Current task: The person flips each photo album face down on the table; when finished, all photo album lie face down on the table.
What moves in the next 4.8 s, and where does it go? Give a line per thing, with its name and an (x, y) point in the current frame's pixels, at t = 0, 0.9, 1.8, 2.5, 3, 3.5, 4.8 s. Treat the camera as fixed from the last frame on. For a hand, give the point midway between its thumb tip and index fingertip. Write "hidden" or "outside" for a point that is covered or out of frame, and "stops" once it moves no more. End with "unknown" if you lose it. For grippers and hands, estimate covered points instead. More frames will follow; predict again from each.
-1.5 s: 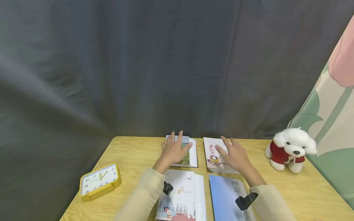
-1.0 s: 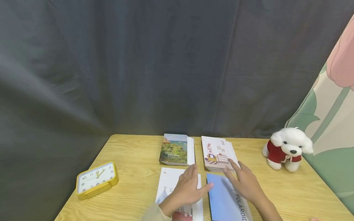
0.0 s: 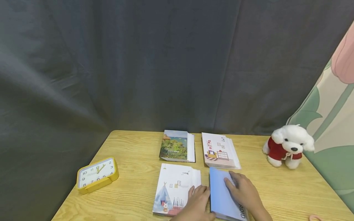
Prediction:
blue Polaroid photo album: (228, 195) (226, 190) (224, 188) (230, 188) (233, 189) (237, 190) (239, 196)
left hand: (218, 201) (221, 193) (223, 189) (230, 190) (231, 193) (232, 198) (233, 205)
right hand: (231, 175) (233, 171) (235, 170) (240, 164) (241, 165) (247, 166) (251, 179)

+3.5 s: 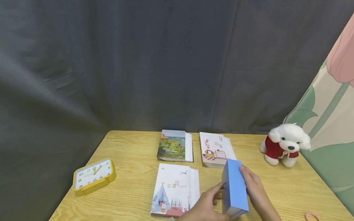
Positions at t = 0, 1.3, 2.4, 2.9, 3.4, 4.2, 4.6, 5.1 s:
white and light blue album with tent illustration: (175, 190) (175, 190) (175, 190) (177, 191) (177, 191) (177, 187) (178, 185) (179, 184)
left hand: (230, 197) (231, 205) (179, 182) (169, 191) (168, 194) (169, 189) (170, 187) (173, 185)
right hand: (245, 165) (249, 178) (214, 168) (192, 171) (190, 173) (192, 168) (191, 168) (189, 162)

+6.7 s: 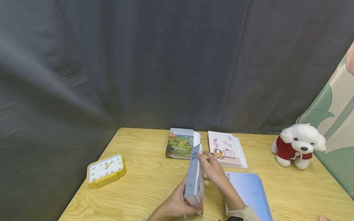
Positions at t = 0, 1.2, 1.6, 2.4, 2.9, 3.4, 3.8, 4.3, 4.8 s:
white and light blue album with tent illustration: (195, 179) (198, 180) (196, 181) (189, 188) stops
left hand: (202, 186) (194, 190) (191, 192) (182, 198) (182, 198) (189, 179) (209, 155) (215, 153) (219, 159)
right hand: (204, 152) (209, 155) (212, 159) (209, 173) (208, 176) (210, 171) (223, 147) (232, 133) (229, 139)

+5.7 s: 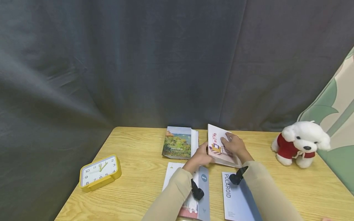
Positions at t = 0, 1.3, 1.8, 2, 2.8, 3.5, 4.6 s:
white and pink album with furniture illustration: (224, 147) (222, 139) (227, 139) (228, 140) (229, 141) (228, 150) (228, 148)
left hand: (218, 152) (224, 144) (227, 147) (228, 148) (225, 152) (224, 159) (171, 144)
right hand: (229, 136) (233, 131) (237, 126) (239, 122) (239, 123) (242, 142) (206, 129)

